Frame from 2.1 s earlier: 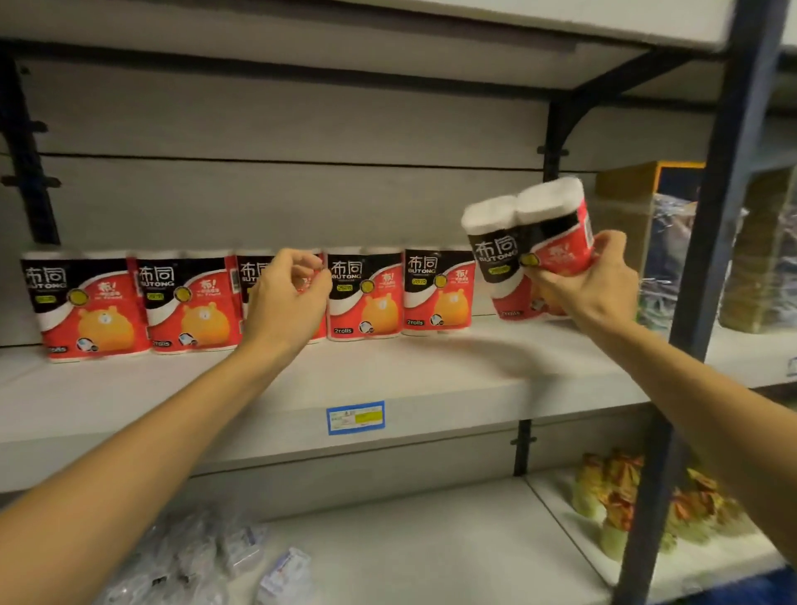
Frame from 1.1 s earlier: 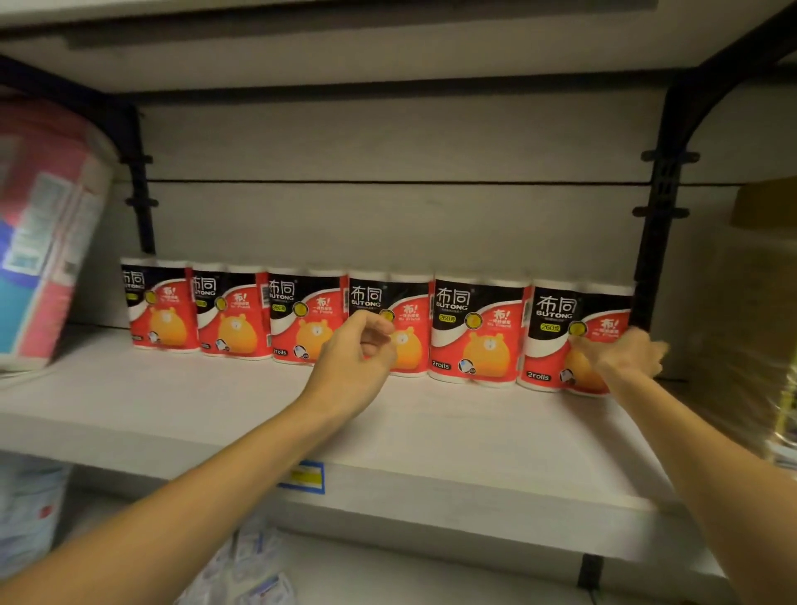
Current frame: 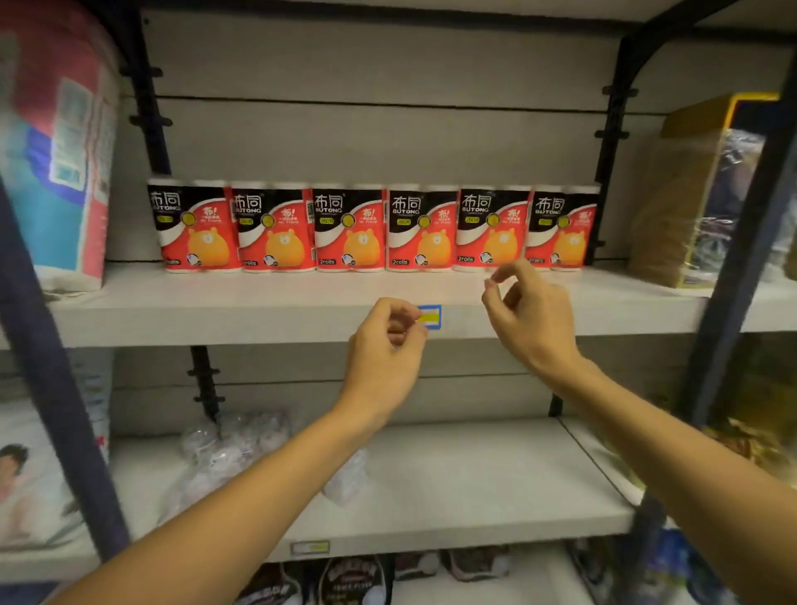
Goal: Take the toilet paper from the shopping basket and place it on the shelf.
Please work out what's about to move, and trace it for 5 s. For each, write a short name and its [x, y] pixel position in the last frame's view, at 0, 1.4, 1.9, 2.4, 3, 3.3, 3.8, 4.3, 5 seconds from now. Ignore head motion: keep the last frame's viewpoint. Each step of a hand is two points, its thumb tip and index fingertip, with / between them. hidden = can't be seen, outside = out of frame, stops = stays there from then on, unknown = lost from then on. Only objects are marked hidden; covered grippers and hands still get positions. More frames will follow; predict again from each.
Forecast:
red and black two-roll toilet paper pack: hidden outside outside outside outside outside outside [420, 545] [394, 447]
red and black two-roll toilet paper pack: hidden outside outside outside outside outside outside outside [379, 560]
left hand: [419, 326]/[421, 317] outside outside outside outside outside outside [385, 584]/[369, 584] [380, 527]/[361, 475]
right hand: [486, 281]/[492, 281] outside outside outside outside outside outside [445, 574]/[458, 546] [438, 444]/[459, 388]

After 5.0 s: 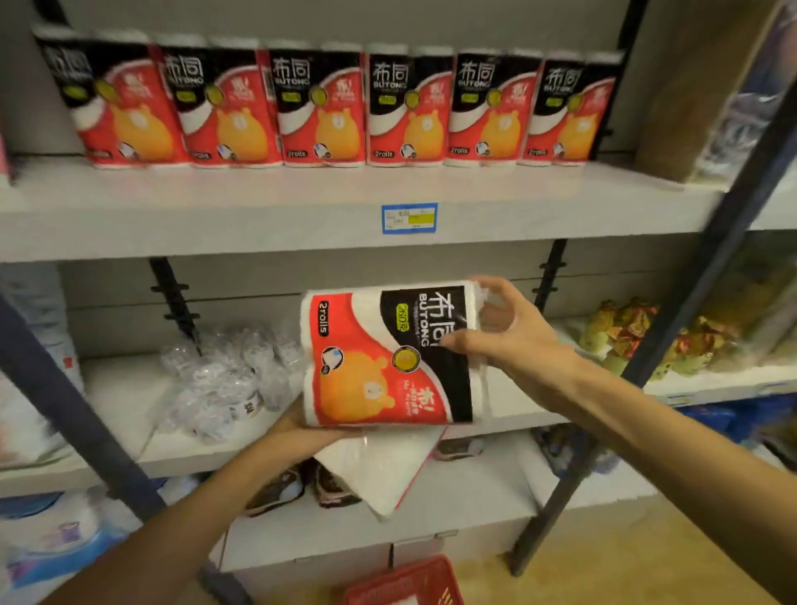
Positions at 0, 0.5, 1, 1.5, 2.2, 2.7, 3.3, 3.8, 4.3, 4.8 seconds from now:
red and black two-roll toilet paper pack: [392, 355] [456, 134] outside [625, 58] [593, 111] stops
red and black two-roll toilet paper pack: [380, 459] [450, 298] [527, 120] [494, 121] [506, 91] [511, 122] [425, 105] [482, 104] [521, 65] [509, 110]
left hand: [379, 430]/[355, 382] [421, 279]/[411, 255] [523, 99]/[483, 122] [501, 98]/[469, 128] [510, 89]/[455, 89] [461, 94]/[489, 52] [368, 72]/[381, 35] [408, 53]/[438, 13] [434, 103]/[450, 33] [469, 131]/[480, 81]
right hand: [440, 351]/[459, 292] [532, 36]/[557, 25] outside [614, 52]/outside [571, 71]/outside [556, 24]/[544, 51] [467, 82]/[437, 120] [486, 23]/[462, 37] [530, 47]/outside [524, 86]/[546, 54]

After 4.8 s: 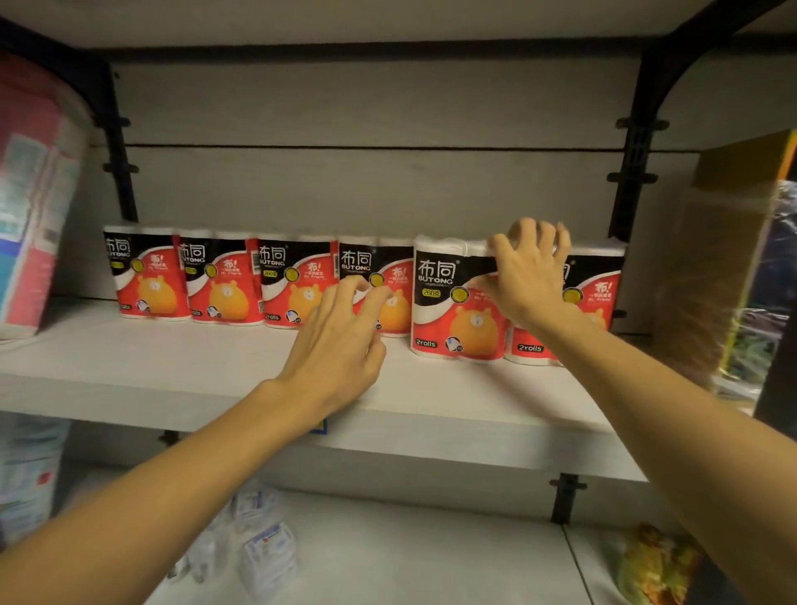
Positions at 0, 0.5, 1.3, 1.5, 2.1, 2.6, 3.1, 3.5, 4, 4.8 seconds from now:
red and black two-roll toilet paper pack: [461, 299] [461, 299] [444, 309] stops
left hand: [372, 335]/[387, 289] [372, 370]/[384, 328] [256, 471]/[260, 464] [220, 588]/[213, 581] outside outside outside outside outside outside
right hand: [475, 278]/[497, 251] [490, 318]/[491, 256] [336, 397]/[357, 399] [280, 520]/[304, 516] outside outside outside outside outside outside

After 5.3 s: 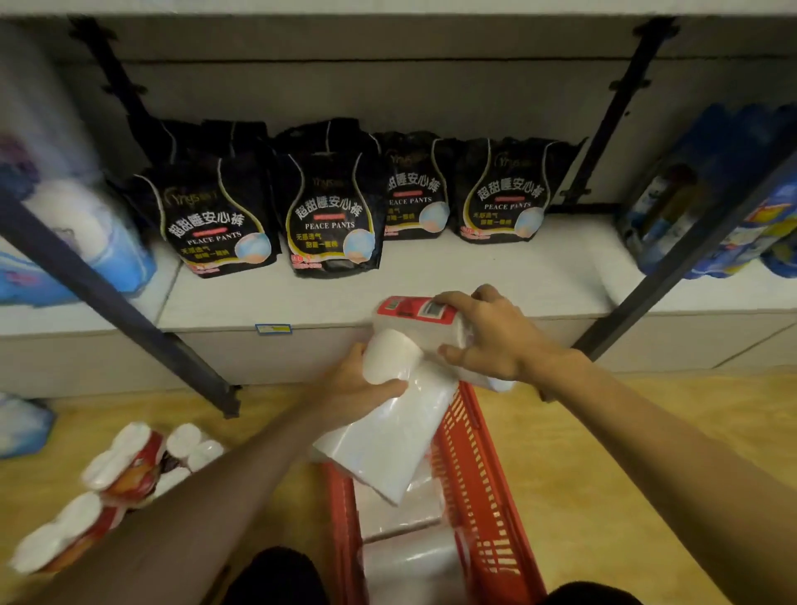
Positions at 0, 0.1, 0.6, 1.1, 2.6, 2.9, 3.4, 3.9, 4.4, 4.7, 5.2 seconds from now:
red and black two-roll toilet paper pack: [436, 337] [441, 300] [416, 2] hidden hidden hidden hidden hidden hidden hidden hidden
red and black two-roll toilet paper pack: [389, 418] [390, 375] hidden hidden hidden hidden hidden hidden hidden hidden hidden
left hand: [404, 383]/[376, 351] [405, 357]/[373, 321] [360, 182]/[316, 152] unknown
right hand: [434, 349]/[433, 293] [439, 321]/[440, 256] [456, 71]/outside unknown

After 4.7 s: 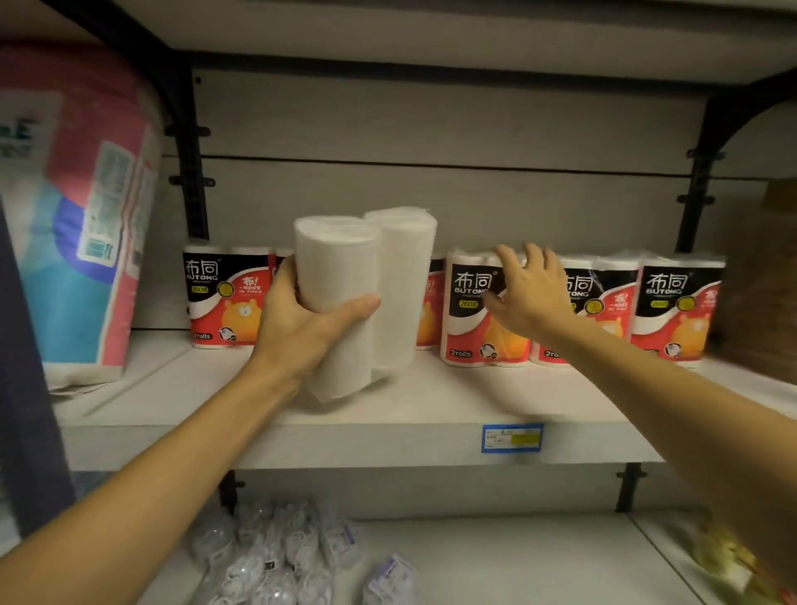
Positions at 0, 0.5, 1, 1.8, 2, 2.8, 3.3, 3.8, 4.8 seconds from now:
red and black two-roll toilet paper pack: [364, 302] [430, 306] [475, 321] [401, 260] [389, 289] [397, 307] stops
left hand: [380, 300]/[328, 253] [419, 351]/[422, 309] [453, 361]/[472, 349] [275, 352]/[302, 309] [284, 353]/[304, 316] [318, 357]/[330, 331] [330, 364]/[346, 341] [530, 386]/[538, 364] outside/[595, 596]
right hand: [484, 289]/[496, 244] [546, 267]/[550, 257] [523, 221]/[514, 242] [415, 242]/[436, 199] [402, 270]/[420, 232] [404, 329]/[415, 265] [416, 319]/[435, 277] [598, 331]/[600, 342] [626, 517]/[627, 513]

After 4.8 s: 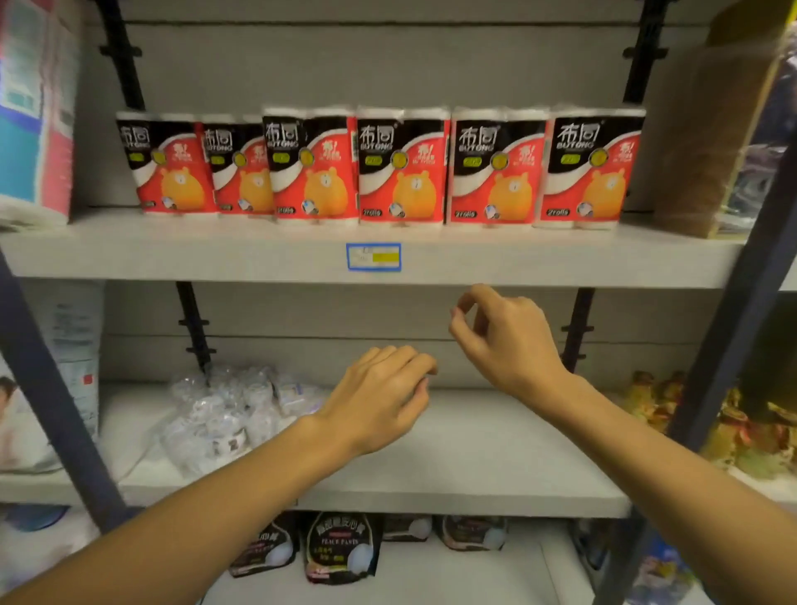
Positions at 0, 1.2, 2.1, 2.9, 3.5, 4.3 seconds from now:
left hand: [423, 383]/[427, 376] outside outside outside outside outside
right hand: [452, 309]/[458, 311] outside outside outside outside outside

